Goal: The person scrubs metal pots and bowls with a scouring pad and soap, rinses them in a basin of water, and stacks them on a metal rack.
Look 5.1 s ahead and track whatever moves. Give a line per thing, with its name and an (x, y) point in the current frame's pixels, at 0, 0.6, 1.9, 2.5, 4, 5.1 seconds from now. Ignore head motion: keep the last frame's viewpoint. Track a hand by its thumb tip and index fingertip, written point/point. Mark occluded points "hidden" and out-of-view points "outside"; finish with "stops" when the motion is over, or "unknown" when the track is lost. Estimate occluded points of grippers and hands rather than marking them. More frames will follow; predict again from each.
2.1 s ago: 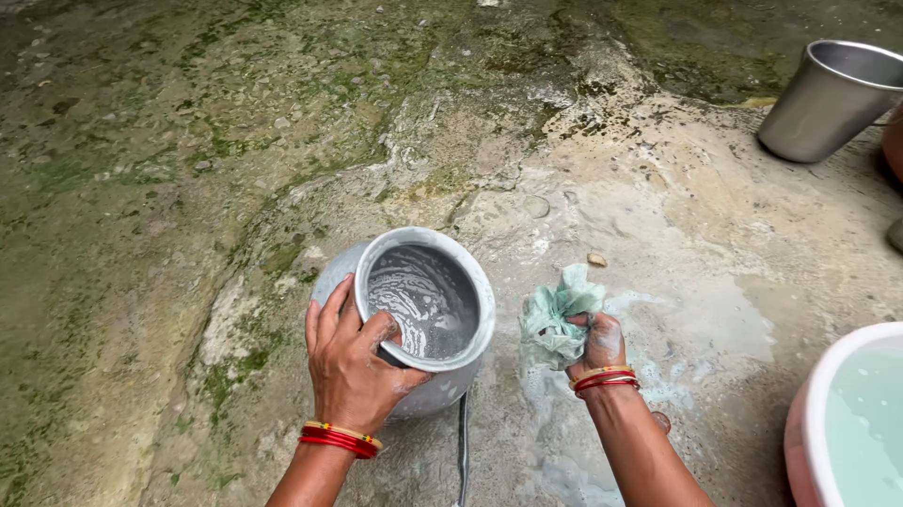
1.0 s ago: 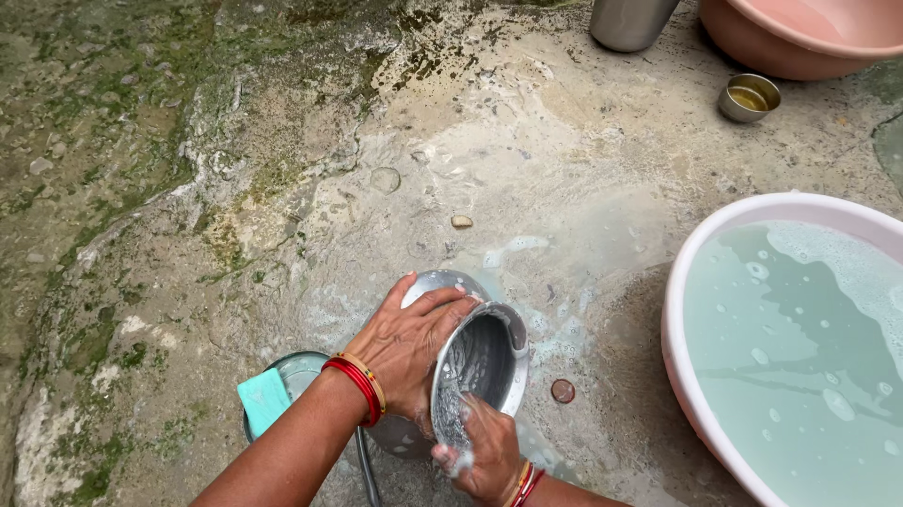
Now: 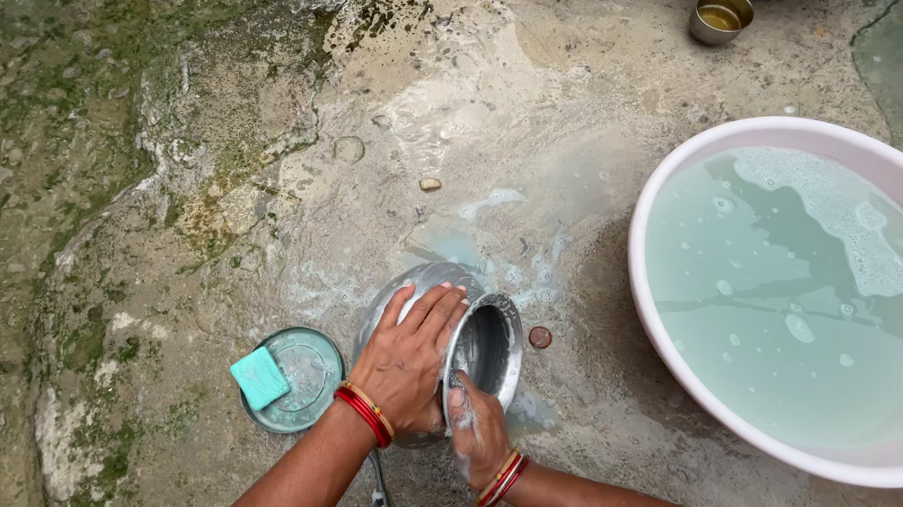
round aluminium pot: (442, 346) (460, 339) (454, 347) (455, 345) (850, 270) (687, 84)
pale green cloth rag: hidden hidden (443, 355) (515, 274) (673, 260) (486, 261)
steel wool scouring pad: (460, 387) hidden hidden hidden (492, 342) (492, 342)
left hand: (439, 409)/(456, 309) (447, 423)/(483, 326) (384, 345)/(404, 360) (389, 334)/(408, 346) (536, 314)/(532, 278) (467, 321)/(466, 292)
right hand: (453, 392)/(445, 387) (413, 419)/(408, 415) (416, 385)/(419, 348) (502, 300)/(502, 300) (662, 281)/(722, 243) (514, 350)/(511, 318)

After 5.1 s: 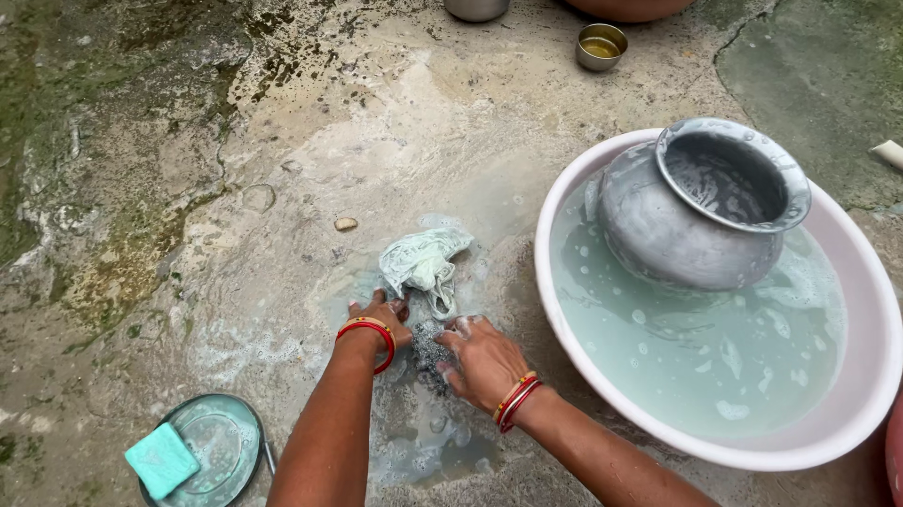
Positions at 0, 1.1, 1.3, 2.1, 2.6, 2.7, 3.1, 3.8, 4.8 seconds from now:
pale green cloth rag: (423, 263) (423, 263) (453, 241) (393, 228) stops
small steel bowl: (601, 48) (601, 48) (601, 48) (601, 48) (601, 48) (602, 34) (512, 18) stops
grey toothbrush: (269, 458) (269, 458) (333, 384) (620, 48) (623, 20) (613, 33) outside outside outside
left hand: (404, 335)/(402, 302) (321, 321)/(328, 301) (419, 276)/(426, 244) (484, 278)/(466, 208) (466, 248)/(458, 185) (467, 247)/(458, 184) (475, 257)/(459, 191) (465, 255)/(462, 192) (462, 256)/(460, 199)
right hand: (453, 362)/(448, 327) (364, 441)/(352, 443) (394, 421)/(389, 416) (638, 73)/(634, 64) (645, 54)/(639, 40) (638, 50)/(632, 48) (610, 13)/(599, 6) (567, 7)/outside (558, 26)/(553, 15)

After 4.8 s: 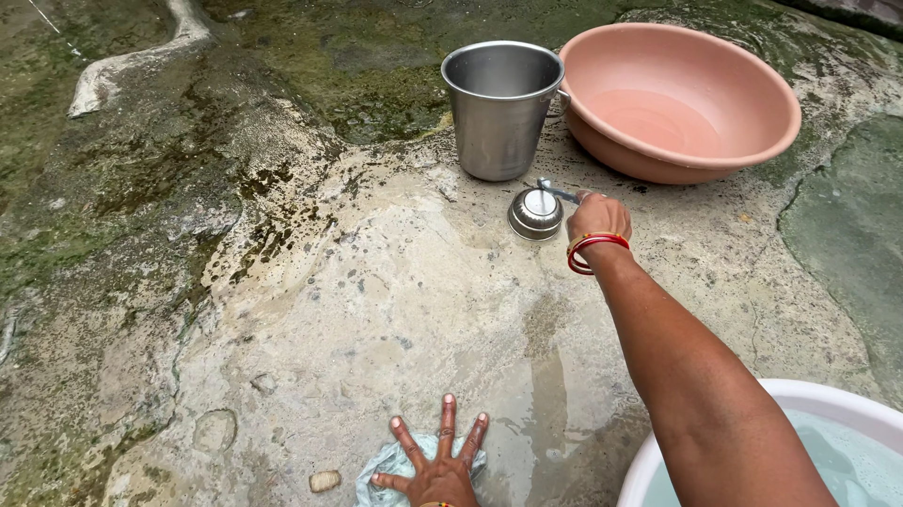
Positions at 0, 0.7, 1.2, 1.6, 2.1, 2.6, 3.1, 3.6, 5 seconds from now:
small steel bowl: (535, 213) (538, 460) outside outside outside outside outside outside outside
grey toothbrush: (564, 196) (479, 428) outside outside stops
left hand: outside/(481, 415) outside/(469, 420) outside outside outside outside outside outside outside
right hand: (590, 214)/(582, 198) (519, 422)/(526, 392) outside/(502, 504) outside outside outside outside outside outside

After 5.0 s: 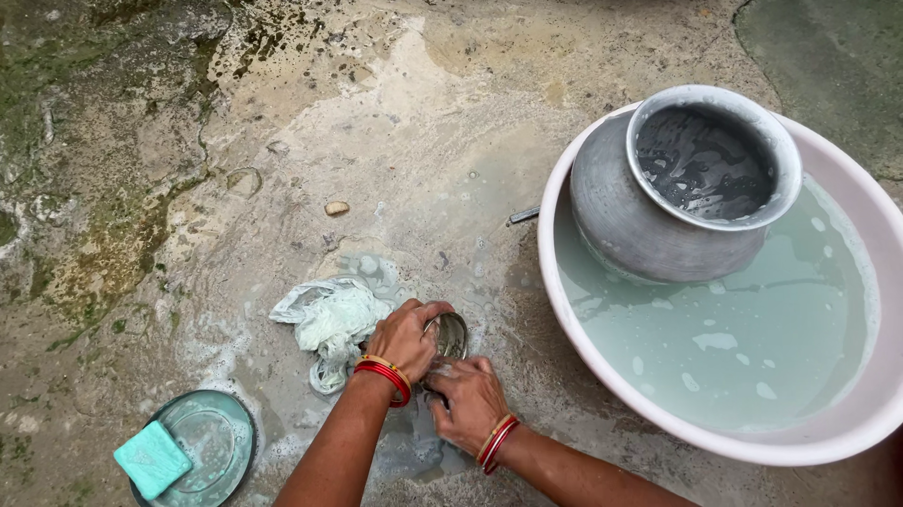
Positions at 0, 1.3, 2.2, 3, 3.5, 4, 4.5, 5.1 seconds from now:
steel wool scouring pad: (440, 369) hidden hidden (419, 376) (366, 425) (366, 425) (366, 425) (440, 306)
small steel bowl: (444, 338) (443, 349) (444, 340) (436, 352) (469, 324) (469, 324) (448, 328) (439, 320)
left hand: (434, 323)/(450, 309) (448, 324)/(461, 310) (460, 318)/(469, 301) (433, 319)/(442, 306) (442, 304)/(432, 267) (448, 341)/(445, 297) (460, 343)/(447, 314) (452, 352)/(443, 324)
right hand: (438, 398)/(427, 379) (457, 391)/(448, 371) (439, 373)/(444, 356) (450, 399)/(451, 357) (620, 253)/(599, 254) (495, 252)/(489, 257) (564, 249)/(552, 247) (464, 315)/(458, 308)

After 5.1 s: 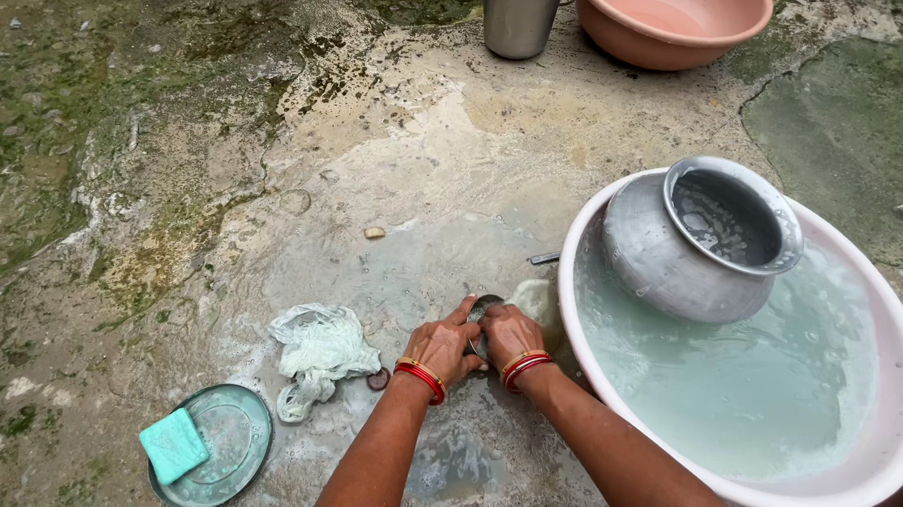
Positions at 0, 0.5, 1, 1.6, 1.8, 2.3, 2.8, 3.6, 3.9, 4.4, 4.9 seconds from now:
pale green cloth rag: (322, 352) (322, 352) (322, 352) (237, 395) (154, 430) (198, 437) (442, 349) (438, 340) (453, 345) (484, 354) (524, 366)
steel wool scouring pad: (480, 318) (536, 323) stops
small steel bowl: (484, 325) (434, 271) (234, 312) outside outside (71, 420) (375, 389) (429, 359) (444, 351) (446, 357) (462, 345)
left hand: (478, 369)/(471, 343) (401, 284)/(439, 293) (285, 341)/(252, 337) outside/(45, 424) outside/(25, 448) (154, 435)/(93, 439) (402, 431)/(376, 395) (420, 414)/(437, 329) (417, 399)/(441, 326) (423, 410)/(441, 337) (446, 409)/(439, 344)
right hand: (490, 338)/(484, 332) (494, 354)/(501, 324) (368, 366)/(368, 313) (256, 389)/(257, 371) (164, 450)/(148, 406) (234, 429)/(224, 411) (472, 302)/(439, 302) (432, 381)/(422, 371) (421, 369)/(418, 346) (436, 376)/(433, 369) (554, 318)/(534, 319)

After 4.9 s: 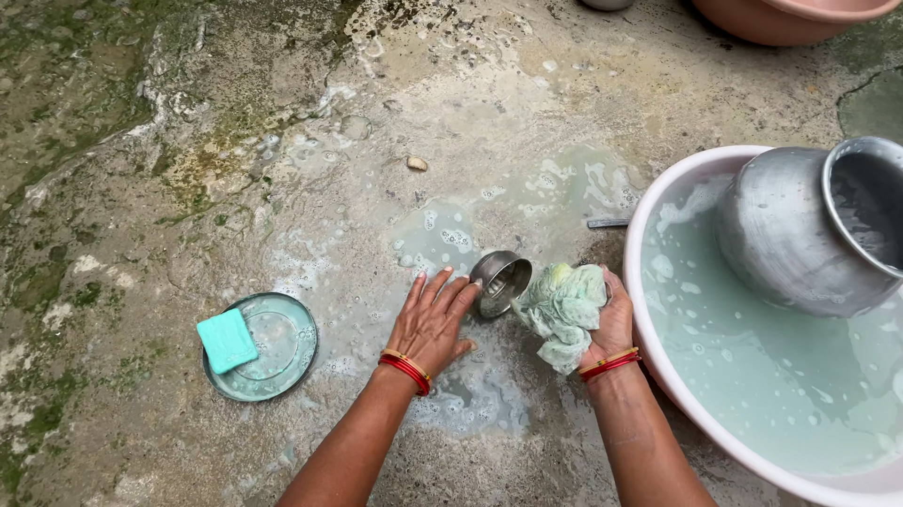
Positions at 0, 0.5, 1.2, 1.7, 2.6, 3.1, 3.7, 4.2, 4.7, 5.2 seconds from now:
pale green cloth rag: (563, 310) (543, 310) (560, 284) (482, 270) (543, 335) (580, 355) stops
steel wool scouring pad: (572, 279) (572, 279) (572, 279) (572, 279) (572, 279) (429, 277) (227, 326) (464, 294) (443, 297) hidden
small steel bowl: (499, 283) (508, 191) (495, 285) (487, 290) (474, 297) (243, 262) (103, 294) (401, 301) (437, 315) (472, 329)
left hand: (470, 344)/(475, 280) (490, 272)/(515, 220) (464, 268)/(472, 264) (458, 279)/(471, 288) (432, 293)/(444, 297) (202, 246)/(229, 261) (49, 288)/(88, 291) (355, 288)/(377, 287) (428, 303)/(450, 310) (437, 306)/(458, 328)
right hand: (598, 271)/(577, 269) (530, 321)/(535, 312) (580, 279)/(570, 276) (476, 288)/(476, 272) (547, 303)/(549, 304) (413, 299)/(425, 257) (243, 341)/(216, 335) (482, 271)/(446, 272) (440, 313)/(436, 301) (480, 281)/(471, 290)

